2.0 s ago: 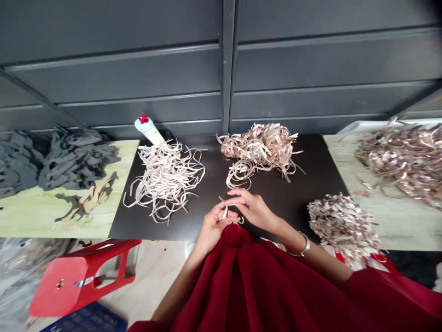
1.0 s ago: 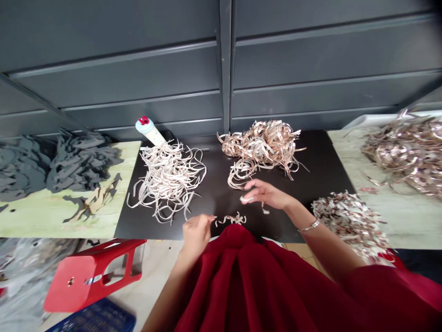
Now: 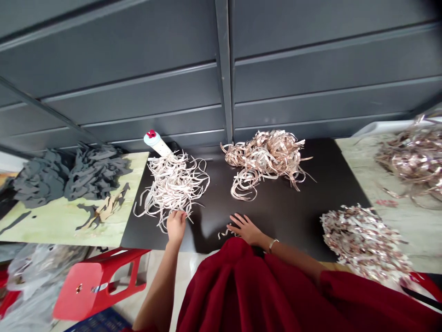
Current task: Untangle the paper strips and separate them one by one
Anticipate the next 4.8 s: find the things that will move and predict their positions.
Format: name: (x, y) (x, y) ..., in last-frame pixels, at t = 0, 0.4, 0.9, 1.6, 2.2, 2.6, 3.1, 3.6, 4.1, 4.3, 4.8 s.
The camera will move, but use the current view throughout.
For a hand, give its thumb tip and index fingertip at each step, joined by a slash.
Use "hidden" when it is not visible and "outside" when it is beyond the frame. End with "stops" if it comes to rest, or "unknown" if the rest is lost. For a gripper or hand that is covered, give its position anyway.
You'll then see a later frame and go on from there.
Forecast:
cream paper strip with rose-gold foil: hidden (256, 190) (236, 200) (223, 222) (210, 223) (205, 237) (228, 269) (213, 253) (206, 250) (212, 252) (207, 262)
left hand: (185, 214)/(187, 214) (186, 215)/(189, 211) (220, 224)/(220, 217) (223, 223)/(222, 218) (222, 226)/(223, 236) (217, 224)/(218, 233) (228, 237)/(229, 239) (225, 229)/(228, 234) (233, 236)/(232, 239) (230, 236)/(229, 243) (225, 231)/(226, 236)
right hand: (237, 236)/(228, 225) (259, 200)/(254, 199) (233, 209)/(234, 215) (236, 211)/(232, 211) (228, 235)/(222, 239) (233, 230)/(230, 229) (236, 227)/(232, 230) (241, 232)/(241, 234) (243, 242)/(243, 242) (247, 240)/(249, 241) (229, 233)/(234, 240)

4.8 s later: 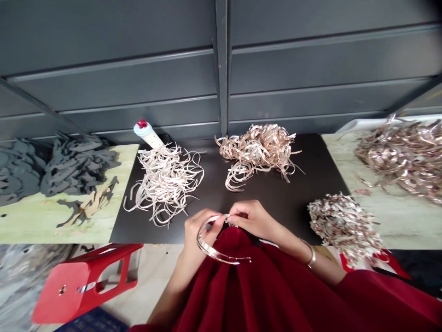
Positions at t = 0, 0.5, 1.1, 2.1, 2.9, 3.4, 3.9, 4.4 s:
cream paper strip with rose-gold foil: (206, 247) (200, 216) (195, 217) (217, 205) (213, 208) (213, 206) (214, 206) (212, 210)
left hand: (223, 217)/(224, 222) (229, 227)/(224, 235) (225, 218)/(222, 228) (234, 228)/(231, 239) (235, 234)/(233, 237) (232, 230)/(225, 217) (229, 225)/(221, 205) (225, 232)/(223, 216)
right hand: (227, 219)/(231, 225) (236, 241)/(242, 242) (227, 225)/(231, 227) (241, 230)/(238, 233) (231, 227)/(234, 231) (226, 226)/(221, 224) (231, 224)/(220, 219) (239, 223)/(219, 215)

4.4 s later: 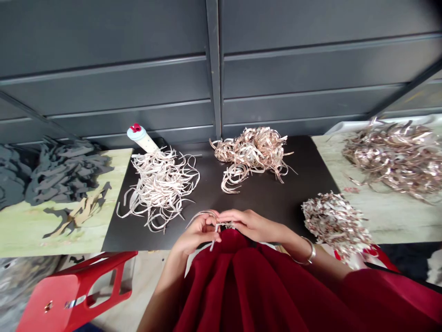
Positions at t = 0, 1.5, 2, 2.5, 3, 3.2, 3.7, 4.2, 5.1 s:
cream paper strip with rose-gold foil: (209, 213) (204, 210) (206, 211) (220, 215) (211, 211) (215, 214) (214, 214) (202, 218) (190, 218)
thin curly foil trimming: hidden hidden hidden hidden hidden hidden (227, 216) (243, 228) hidden
left hand: (221, 235)/(219, 218) (215, 223)/(217, 226) (220, 227)/(219, 235) (222, 233)/(223, 237) (223, 224)/(224, 220) (224, 229)/(223, 230) (222, 220)/(224, 218) (215, 217)/(221, 223) (212, 224)/(218, 229)
right hand: (236, 225)/(215, 218) (223, 218)/(224, 221) (217, 225)/(220, 226) (225, 224)/(226, 221) (223, 217)/(214, 216) (228, 214)/(219, 215) (232, 216)/(217, 211) (237, 218)/(224, 212) (214, 216)/(220, 223)

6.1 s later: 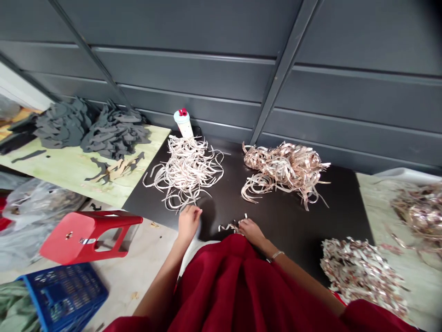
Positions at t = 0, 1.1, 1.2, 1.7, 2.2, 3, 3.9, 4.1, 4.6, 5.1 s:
cream paper strip with rose-gold foil: hidden (247, 203) (248, 204) (249, 204) (252, 210) (230, 253) (243, 256) (243, 260) (244, 255) (246, 251)
curved cream paper strip: hidden hidden hidden (249, 197) (251, 206) stops
left hand: (200, 210)/(200, 212) (200, 211)/(203, 212) (206, 212)/(209, 213) (244, 213)/(244, 210) (252, 207)/(250, 214) (247, 218)/(248, 220) (247, 223)/(253, 228) (247, 225)/(252, 230) (246, 223)/(250, 232) (245, 223)/(247, 231)
right hand: (239, 228)/(238, 231) (255, 205)/(254, 207) (256, 205)/(256, 206) (263, 203)/(264, 206) (256, 213)/(255, 211) (255, 217)/(249, 221) (251, 219)/(251, 231) (251, 220)/(252, 231) (255, 219)/(251, 228) (250, 219)/(250, 229)

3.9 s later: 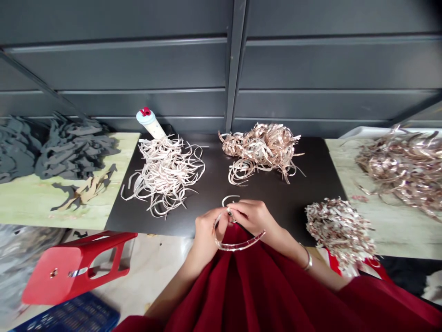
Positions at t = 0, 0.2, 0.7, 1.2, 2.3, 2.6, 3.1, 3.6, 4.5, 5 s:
cream paper strip with rose-gold foil: (229, 247) (230, 251) (230, 246) (232, 241) (209, 193) (210, 195) (217, 189) (222, 193) (223, 225) (217, 213)
left hand: (227, 214)/(235, 217) (228, 216)/(235, 219) (227, 214)/(233, 221) (226, 214)/(231, 221) (230, 218)/(224, 227) (230, 217)/(232, 230) (225, 221)/(231, 227) (225, 220)/(228, 230) (228, 234)/(223, 222) (229, 229)/(224, 209)
right hand: (232, 209)/(234, 220) (232, 210)/(235, 220) (236, 208)/(234, 217) (233, 209)/(233, 218) (225, 217)/(227, 220) (232, 220)/(233, 223) (241, 210)/(230, 219) (234, 217)/(234, 226) (236, 217)/(224, 211) (237, 220)/(221, 214)

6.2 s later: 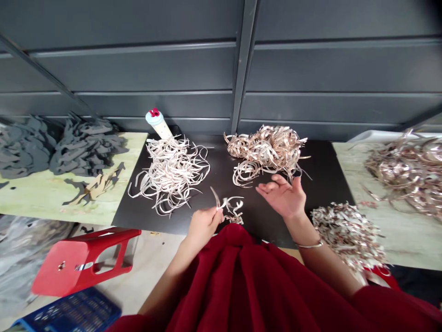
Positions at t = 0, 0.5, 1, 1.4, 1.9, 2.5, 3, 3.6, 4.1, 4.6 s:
cream paper strip with rose-gold foil: (216, 200) (225, 200) (228, 207) (224, 203) (223, 207) (204, 197) (206, 199) (181, 189) hidden hidden
curved cream paper strip: (232, 197) (232, 197) (232, 197) (232, 197) (232, 197) (232, 197) (232, 197) (232, 197) (233, 197) (223, 187)
thin curly foil trimming: hidden hidden hidden hidden (250, 222) (261, 211) (253, 211) (237, 211) (237, 208) (236, 206)
left hand: (222, 211)/(222, 224) (228, 218)/(223, 226) (224, 214)/(224, 227) (227, 210)/(229, 205) (228, 208)/(228, 214) (224, 216)/(230, 219) (217, 215)/(220, 220) (187, 198)/(187, 193) (229, 201)/(226, 199) (218, 190)/(217, 193)
right hand: (290, 181)/(262, 184) (222, 215)/(231, 216) (237, 203)/(237, 201) (230, 208)/(224, 205) (239, 206)/(227, 202) (250, 205)/(247, 202) (245, 202)/(246, 200) (237, 217)/(238, 217) (237, 218)/(239, 217) (231, 212)/(232, 211)

